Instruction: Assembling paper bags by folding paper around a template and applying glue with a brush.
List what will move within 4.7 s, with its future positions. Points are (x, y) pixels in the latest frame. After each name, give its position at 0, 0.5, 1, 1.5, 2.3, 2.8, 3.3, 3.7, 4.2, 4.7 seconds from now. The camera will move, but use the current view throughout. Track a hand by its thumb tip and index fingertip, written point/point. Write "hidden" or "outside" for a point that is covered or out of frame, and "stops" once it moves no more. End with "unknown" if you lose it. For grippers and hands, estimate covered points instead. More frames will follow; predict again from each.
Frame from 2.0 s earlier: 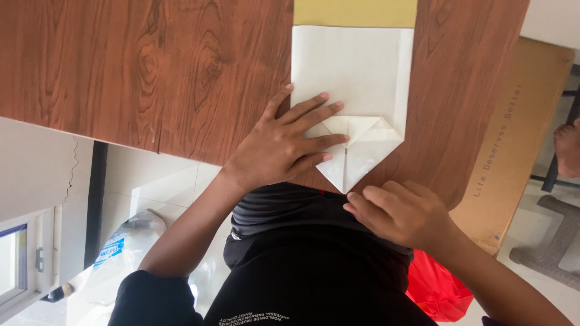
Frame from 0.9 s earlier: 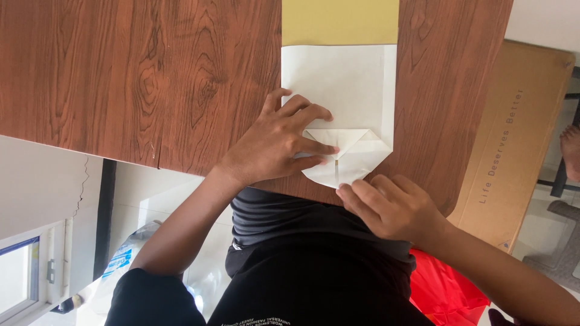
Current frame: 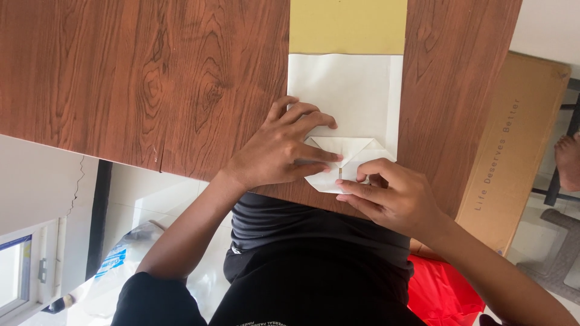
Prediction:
left hand: (330, 168)/(337, 161) (331, 168)/(337, 161) (327, 177)/(336, 162) (332, 173)/(338, 136) (332, 172)/(333, 140) (331, 172)/(340, 158) (330, 176)/(339, 159) (339, 171)/(336, 160) (338, 173)/(337, 159) (343, 161)/(339, 129)
right hand: (339, 192)/(342, 185) (341, 183)/(338, 178) (341, 164)/(339, 162) (340, 160)/(342, 158) (338, 154)/(365, 143) (366, 163)/(379, 156) (361, 179)/(387, 151) (363, 179)/(383, 147) (362, 171)/(380, 146) (352, 163)/(356, 133)

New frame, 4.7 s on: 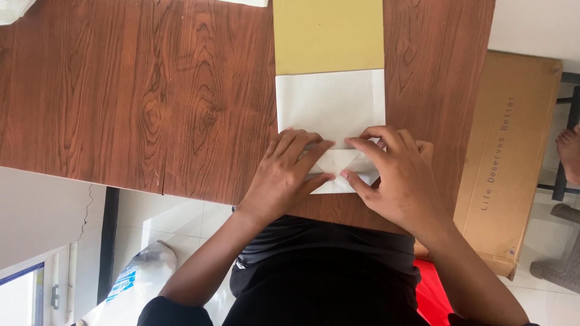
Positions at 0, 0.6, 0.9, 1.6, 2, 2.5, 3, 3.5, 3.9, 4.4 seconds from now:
white folded paper bag: (332, 127) (331, 130) (331, 130) (332, 188) (337, 211) (294, 230) (278, 241) (522, 163) outside (346, 177)
yellow cardboard template: (329, 54) (329, 56) (331, 56) (317, 114) (302, 131) (116, 187) outside outside (328, 95) (328, 95)
left hand: (334, 172)/(328, 142) (333, 187)/(327, 178) (331, 214)/(327, 182) (328, 264)/(330, 264) (244, 246)/(249, 220) outside outside outside (339, 124)/(291, 77) (291, 299)/(283, 288)
right hand: (344, 174)/(346, 145) (351, 173)/(350, 187) (344, 197)/(346, 191) (344, 243)/(337, 269) (354, 280)/(341, 291) (356, 321)/(350, 308) (358, 324)/outside (521, 277)/(514, 250) (494, 257)/(534, 237) (360, 241)/(351, 237)

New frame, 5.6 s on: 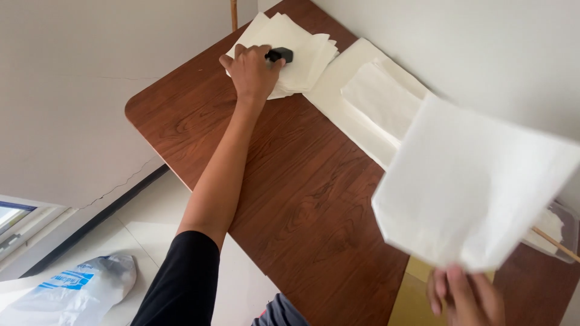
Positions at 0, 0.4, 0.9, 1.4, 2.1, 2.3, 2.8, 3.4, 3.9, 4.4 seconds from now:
white folded paper bag: (471, 186) (325, 40) (286, 47) stops
black plug charger: (280, 56) (253, 18) (281, 42) (284, 50) (288, 59) stops
bundle of small printed white papers: (381, 101) (381, 101) (381, 101) (381, 101) (381, 101) (381, 101) (407, 109) (415, 108) (398, 81) (396, 82)
large white paper sheet: hidden hidden hidden hidden (436, 162) (436, 162) (436, 162) (436, 162) (431, 129) (431, 126)
left hand: (280, 62)/(272, 66) (255, 32)/(240, 23) (283, 51)/(268, 45) (327, 72)/(322, 70) (402, 149)/(422, 124) (406, 148)/(425, 129) (419, 127)/(428, 112) (422, 126)/(429, 114) (419, 77)/(387, 83) (407, 67)/(376, 73)
right hand: (454, 270)/(448, 295) (323, 76)/(317, 88) (291, 62)/(291, 92) (424, 211)/(422, 215) (468, 172)/(467, 169) (465, 172)/(466, 169) (458, 173)/(459, 171) (423, 185)/(432, 167) (423, 183)/(431, 170) (429, 178)/(432, 175)

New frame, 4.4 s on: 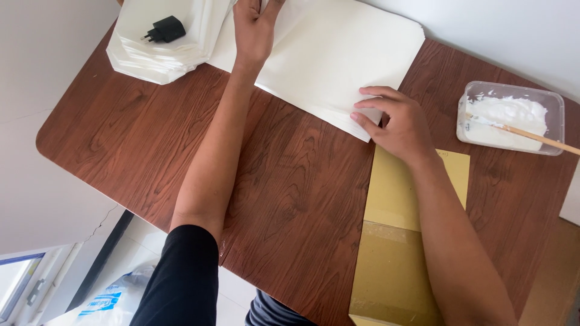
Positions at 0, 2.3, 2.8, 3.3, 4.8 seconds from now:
yellow cardboard template: (404, 235) (377, 284) (297, 325) hidden (473, 281)
bundle of small printed white papers: (283, 13) (348, 109) stops
large white paper sheet: (317, 56) (577, 277) (486, 300) (407, 260) (363, 308)
left hand: outside/(248, 12) outside outside unknown
right hand: (354, 114)/(357, 110) outside outside (550, 249)/(538, 251) outside

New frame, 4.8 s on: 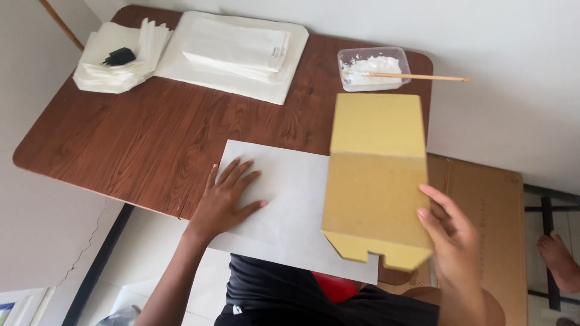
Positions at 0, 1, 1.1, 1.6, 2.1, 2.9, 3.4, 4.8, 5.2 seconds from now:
yellow cardboard template: (377, 177) (334, 163) (333, 164) (336, 158) (345, 154) (344, 150) (343, 150) (347, 158) (348, 160)
left hand: (264, 202)/(262, 171) (284, 191)/(282, 163) (283, 191)/(281, 163) (281, 188)/(282, 156) (281, 187)/(282, 157) (280, 184)/(278, 152) (281, 183)/(279, 151) (282, 189)/(283, 152) (283, 190)/(282, 152)
right hand: (422, 210)/(426, 186) (351, 212)/(353, 195) (352, 217)/(353, 194) (350, 221)/(357, 187) (339, 244)/(356, 186) (341, 242)/(354, 187) (343, 227)/(352, 216) (366, 224)/(359, 211) (373, 221)/(363, 214)

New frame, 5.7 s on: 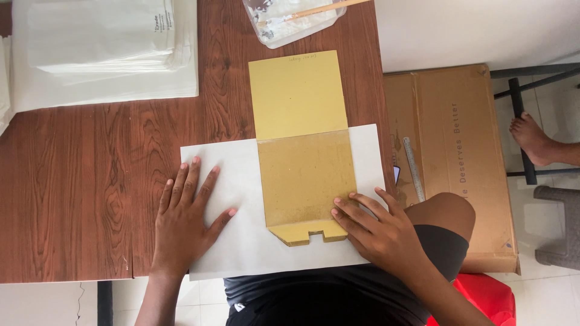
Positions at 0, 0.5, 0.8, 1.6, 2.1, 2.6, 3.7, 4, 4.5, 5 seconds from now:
large white paper sheet: (252, 201) (252, 201) (252, 201) (252, 201) (252, 201) (252, 201) (249, 216) (245, 217) (304, 202) (311, 201)
wooden-handled glue brush: (319, 10) (319, 10) (319, 10) outside outside outside (392, 159) (364, 140) (376, 123) (419, 51)
left hand: (234, 210)/(216, 167) (235, 212)/(215, 167) (231, 200)/(210, 162) (263, 50)/(236, 5) (260, 48)/(228, 3) (259, 45)/(229, 3) (206, 280)/(226, 294) (203, 275)/(202, 304) (322, 273)/(314, 274) (334, 280)/(321, 268)
right hand: (347, 216)/(335, 212) (345, 220)/(333, 213) (337, 242)/(335, 216) outside outside outside (457, 183)/(443, 176) (421, 156)/(411, 153) (418, 146)/(407, 137) (461, 42)/(439, 43)

